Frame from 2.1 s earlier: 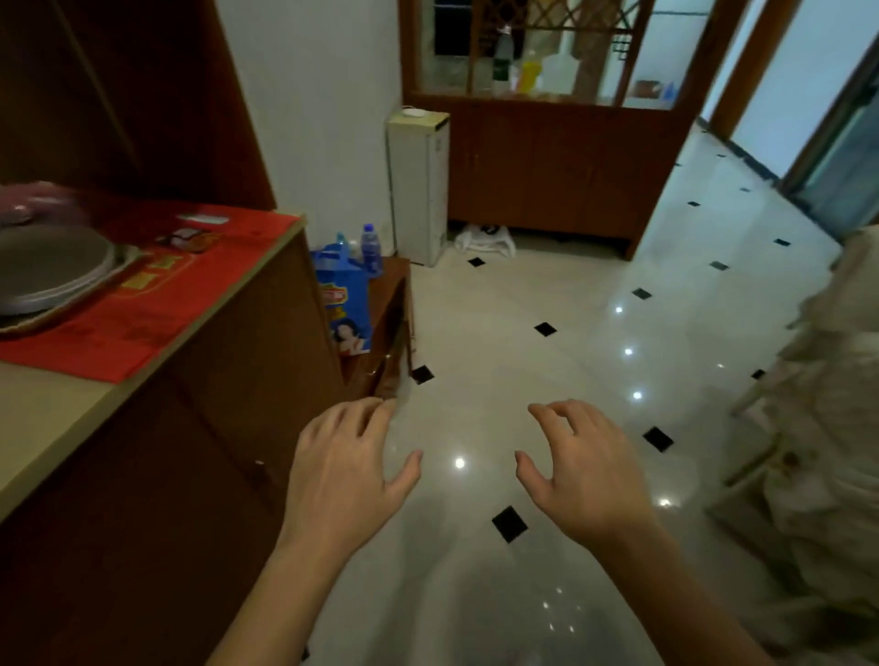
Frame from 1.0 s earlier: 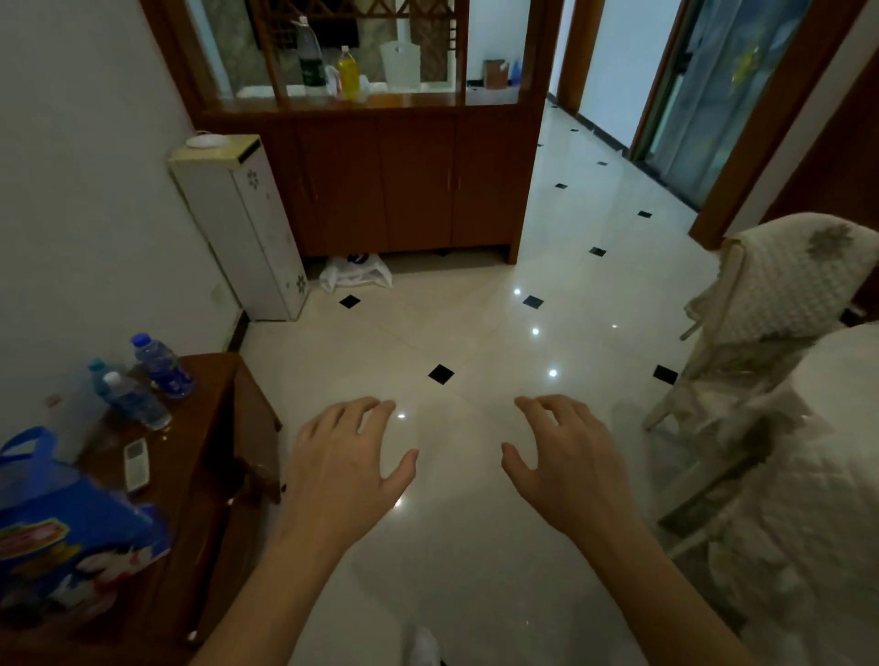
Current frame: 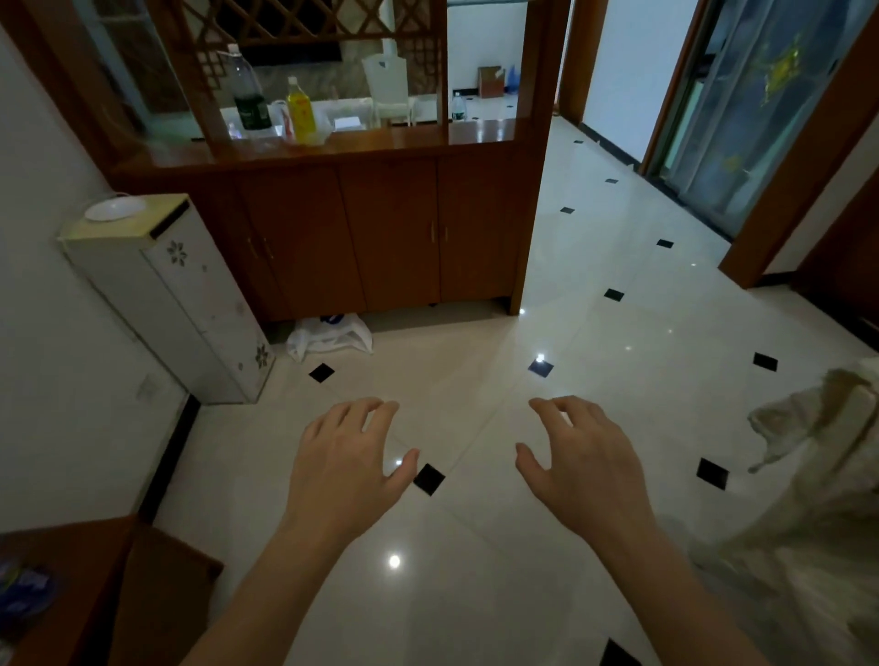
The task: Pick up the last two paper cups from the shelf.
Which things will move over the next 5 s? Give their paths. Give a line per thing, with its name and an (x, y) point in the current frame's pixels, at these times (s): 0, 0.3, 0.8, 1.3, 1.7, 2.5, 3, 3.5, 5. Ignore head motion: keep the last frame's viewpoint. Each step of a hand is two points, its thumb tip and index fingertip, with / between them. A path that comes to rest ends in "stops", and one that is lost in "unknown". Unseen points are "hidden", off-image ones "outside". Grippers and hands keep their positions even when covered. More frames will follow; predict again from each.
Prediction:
left hand: (412, 454)/(390, 411) (453, 352)/(431, 324) (463, 247)/(446, 234) (471, 188)/(457, 181) (487, 151)/(474, 144) (484, 99)/(471, 95) (480, 61)/(468, 56) outside outside
right hand: (524, 454)/(539, 412) (537, 359)/(549, 331) (521, 259)/(530, 243) (520, 198)/(528, 188) (529, 158)/(535, 148) (510, 102)/(512, 95) (504, 64)/(507, 57) outside outside

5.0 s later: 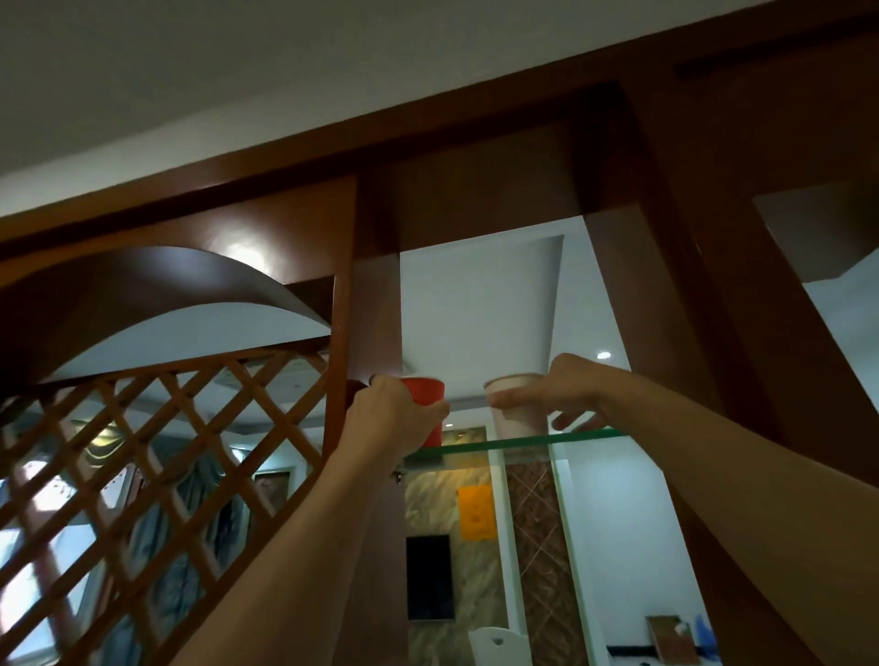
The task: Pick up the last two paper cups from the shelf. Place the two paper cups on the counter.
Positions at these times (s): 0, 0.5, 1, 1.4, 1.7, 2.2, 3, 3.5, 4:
red paper cup: (423, 409) (426, 391) (395, 480) outside hidden hidden hidden hidden hidden
white paper cup: (516, 408) (526, 380) (569, 426) outside outside hidden hidden hidden hidden
left hand: (448, 400)/(391, 379) (451, 381)/(403, 364) (438, 470)/(385, 413) outside unknown
right hand: (493, 398)/(531, 394) (499, 378)/(521, 354) (569, 421)/(552, 382) outside outside unknown

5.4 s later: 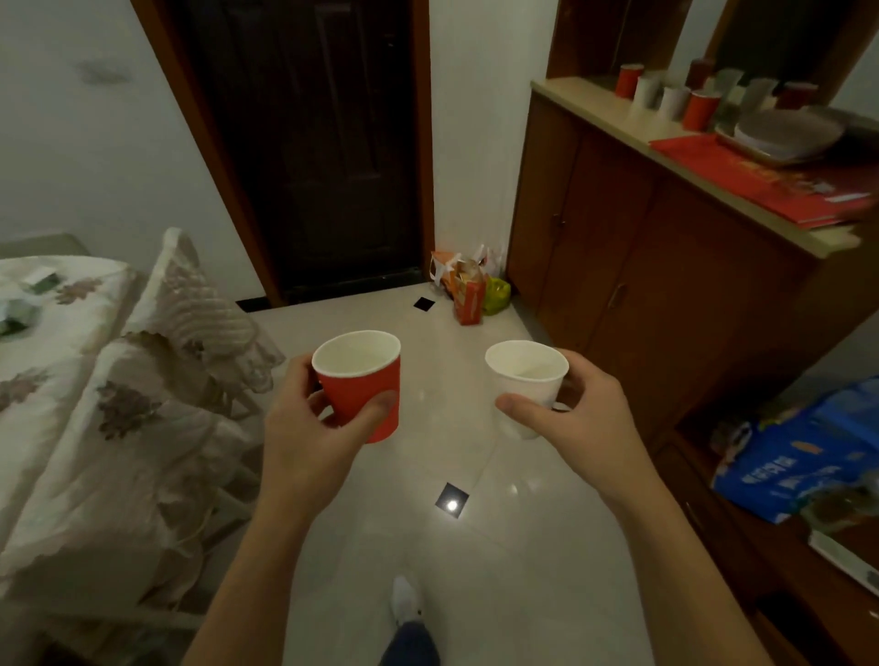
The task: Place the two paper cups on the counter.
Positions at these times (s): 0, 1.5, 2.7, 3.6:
red paper cup: (360, 386) (438, 104) (514, 65) (585, 54)
white paper cup: (525, 386) (494, 116) (547, 71) (599, 65)
left hand: (388, 406)/(341, 349) (448, 108)/(431, 94) (516, 67)/(514, 59) (586, 57)/(589, 50)
right hand: (501, 406)/(523, 349) (484, 115)/(496, 110) (538, 69)/(555, 67) (588, 70)/(601, 63)

